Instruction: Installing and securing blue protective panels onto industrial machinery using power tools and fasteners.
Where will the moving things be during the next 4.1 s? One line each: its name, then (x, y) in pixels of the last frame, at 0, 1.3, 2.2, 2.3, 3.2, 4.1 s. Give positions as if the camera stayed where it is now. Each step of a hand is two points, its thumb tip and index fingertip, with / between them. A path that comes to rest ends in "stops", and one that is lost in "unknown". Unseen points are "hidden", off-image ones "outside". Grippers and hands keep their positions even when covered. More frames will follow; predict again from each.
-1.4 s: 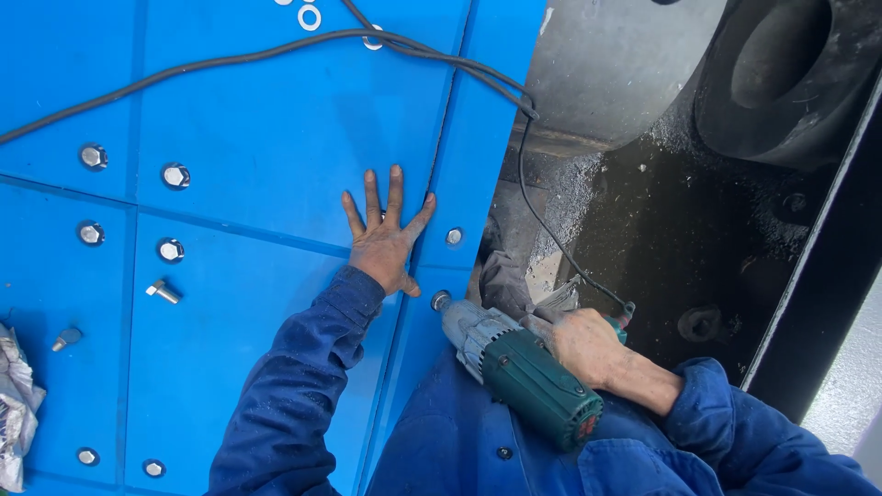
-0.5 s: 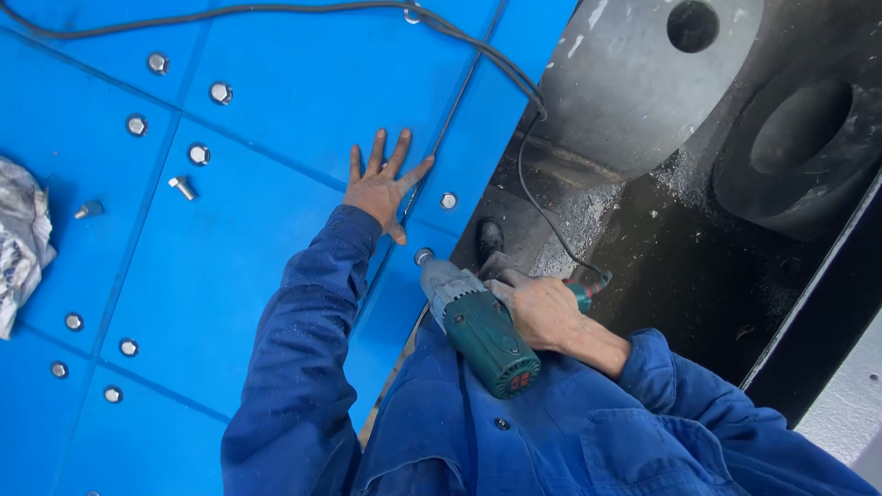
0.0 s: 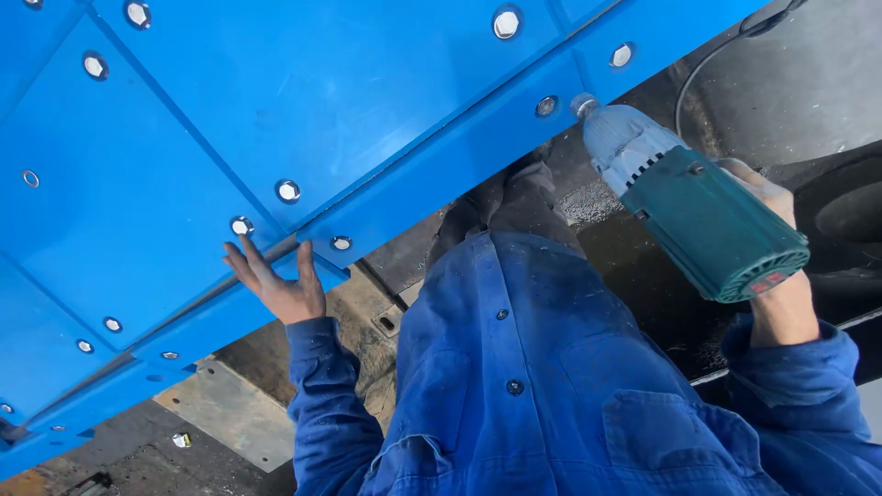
green and silver impact wrench: (682, 200) (467, 5) outside (438, 59) (380, 103) (380, 103)
narrow blue panel with two holes: (227, 314) (259, 316) (316, 292) (322, 280) (314, 252) (307, 264)
left hand: (311, 241)/(245, 237) (324, 288)/(343, 260) (347, 283)/(346, 244) (348, 282)/(351, 243) (340, 265)/(355, 222) (351, 248)/(363, 224)
right hand: (690, 205)/(687, 188) (496, 13)/outside outside (452, 76)/(445, 63) (332, 238)/(310, 238) (347, 229)/(320, 223)

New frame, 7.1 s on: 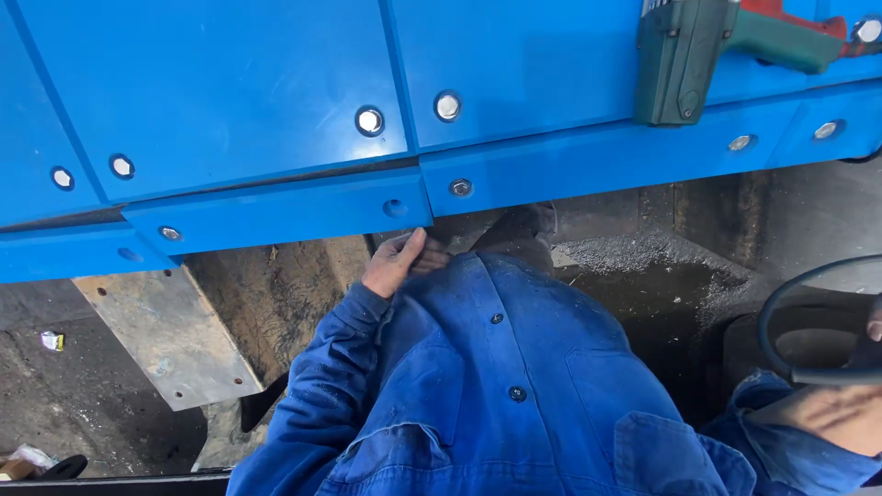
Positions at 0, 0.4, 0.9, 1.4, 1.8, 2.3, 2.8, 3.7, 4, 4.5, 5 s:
Makita die grinder: hidden (483, 352) (420, 417) (440, 420) (449, 410) (457, 402) (456, 393) (458, 385) (460, 380) stops
narrow blue panel with two holes: (280, 211) (315, 254) (315, 254) (315, 254) (294, 246) (302, 246) (303, 236) (304, 244) (303, 245) (289, 248) (298, 260)
left hand: (414, 231)/(436, 241) (418, 358)/(474, 295) (363, 363)/(415, 340) (380, 339)/(432, 334) (351, 249)/(384, 240) (354, 245)/(384, 240) (357, 235)/(386, 234) (361, 243)/(387, 238) (362, 248)/(389, 244) (353, 257)/(382, 244) (359, 265)/(394, 252)

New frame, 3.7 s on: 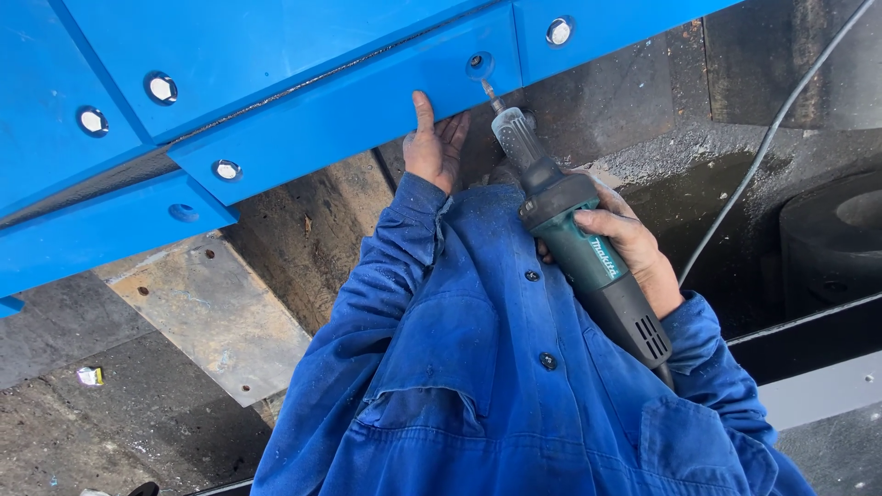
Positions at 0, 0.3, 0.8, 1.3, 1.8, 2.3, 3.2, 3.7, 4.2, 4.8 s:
narrow blue panel with two holes: (349, 107) (347, 110) (333, 112) (346, 127) (347, 136) (351, 141) stops
left hand: (416, 98)/(439, 99) (418, 105)/(441, 107) (412, 112)/(433, 107) (421, 120)/(448, 115) (434, 128)/(460, 125) (442, 131)/(460, 126) (443, 135)/(466, 131) (445, 135)/(457, 127) stops
right hand: (580, 216)/(559, 177) (578, 206)/(564, 166) (574, 199)/(556, 165) (570, 182)/(560, 158) (567, 176)/(550, 169) (574, 178)/(554, 166) (582, 172)/(558, 172) (570, 178)/(553, 166) stops

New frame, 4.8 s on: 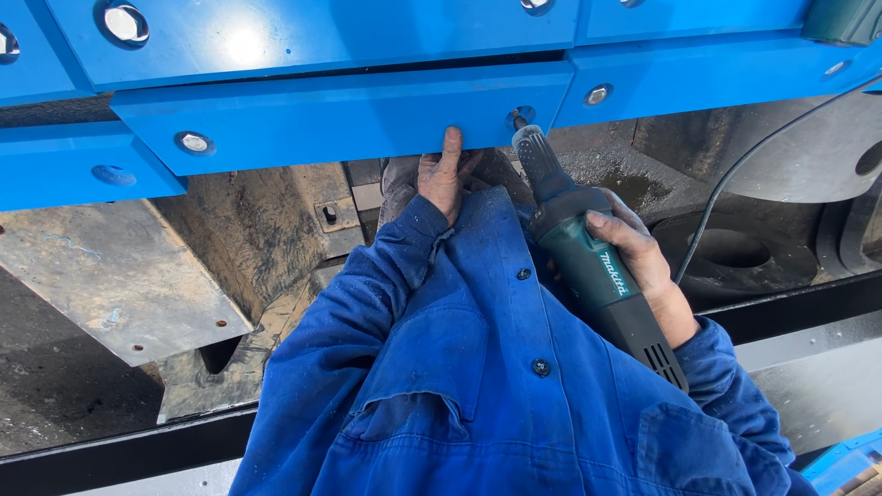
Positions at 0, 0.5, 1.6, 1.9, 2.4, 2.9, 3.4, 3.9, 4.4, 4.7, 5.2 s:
Makita die grinder: (586, 248) (582, 246) (579, 247) (581, 245) (585, 245) (583, 245) (587, 246) (585, 241) (597, 256) (682, 235) outside
narrow blue panel with two holes: (350, 118) (348, 116) (347, 116) (345, 115) (343, 113) (342, 112) (340, 112) (342, 109) (344, 105) (354, 103) (379, 80)
left hand: (452, 139)/(453, 130) (451, 138)/(454, 129) (449, 136)/(452, 127) (448, 137)/(451, 128) (446, 135)/(448, 124) (447, 135)/(447, 126) (443, 135)/(444, 124) (449, 134)/(446, 121) (450, 128)/(450, 121) (453, 116)/(456, 122) (485, 99)/(483, 108)
right hand: (596, 216)/(572, 198) (595, 218)/(588, 188) (590, 219)/(578, 190) (594, 214)/(582, 191) (597, 212)/(584, 190) (593, 216)/(585, 193) (591, 218)/(578, 195) (589, 217)/(580, 191) (601, 237)/(588, 200) (672, 256)/(678, 177) (839, 1)/outside

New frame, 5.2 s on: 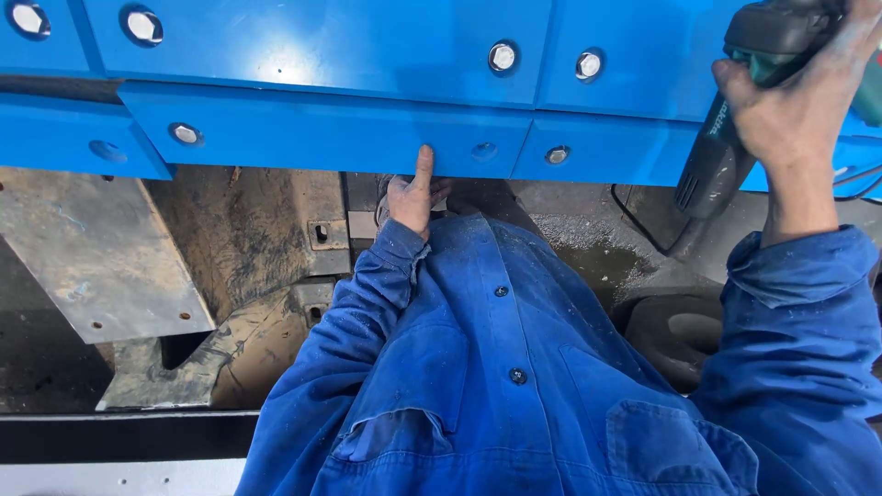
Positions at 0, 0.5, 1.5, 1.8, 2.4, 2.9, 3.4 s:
Makita die grinder: (758, 69) (755, 18) hidden hidden outside stops
narrow blue panel with two holes: (331, 132) (324, 123) (336, 138) (339, 136) (333, 124) (319, 101) (318, 95)
left hand: (424, 154)/(434, 162) (410, 152)/(419, 154) (397, 156)/(423, 177) (400, 162)/(422, 178) (411, 150)/(414, 170) (407, 131)/(410, 149) (386, 118)/(386, 133)
right hand: (732, 86)/(825, 10) outside (461, 176)/(466, 176) (437, 222)/(436, 197) (506, 171)/(537, 136) outside outside

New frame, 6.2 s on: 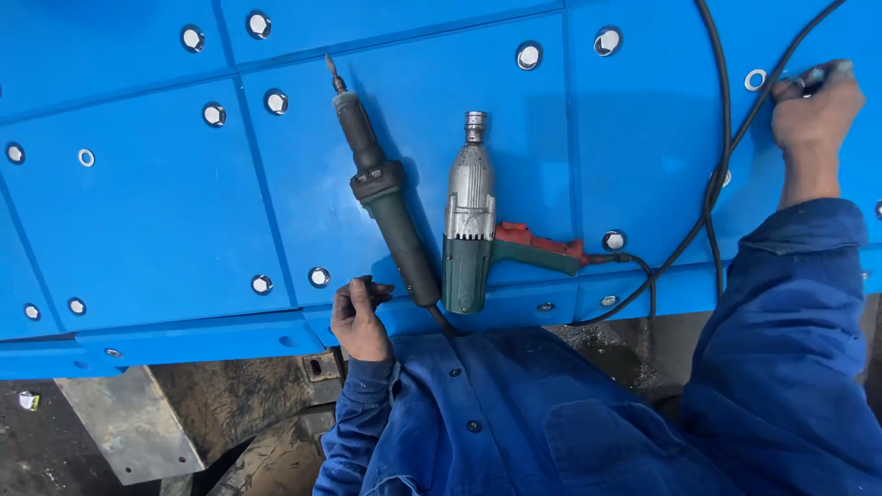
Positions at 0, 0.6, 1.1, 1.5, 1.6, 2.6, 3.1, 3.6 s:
silver hex bolt: (375, 289) (381, 290) (388, 278) (397, 264) (392, 265) (392, 306) (399, 354) (413, 314)
silver flat washer: (755, 80) (764, 105) (572, 192) (356, 291) (351, 292) (346, 373) hidden hidden
silver flat washer: (797, 84) (785, 92) hidden hidden hidden (244, 267) stops
left hand: (357, 285)/(371, 284) (363, 281)/(376, 280) (355, 279)/(373, 271) (335, 278)/(378, 270) (327, 282)/(369, 271) (338, 395)/(351, 376) (340, 447)/(354, 425) (341, 408)/(355, 374)
right hand: (791, 101)/(814, 93) (768, 115)/(795, 96) unknown

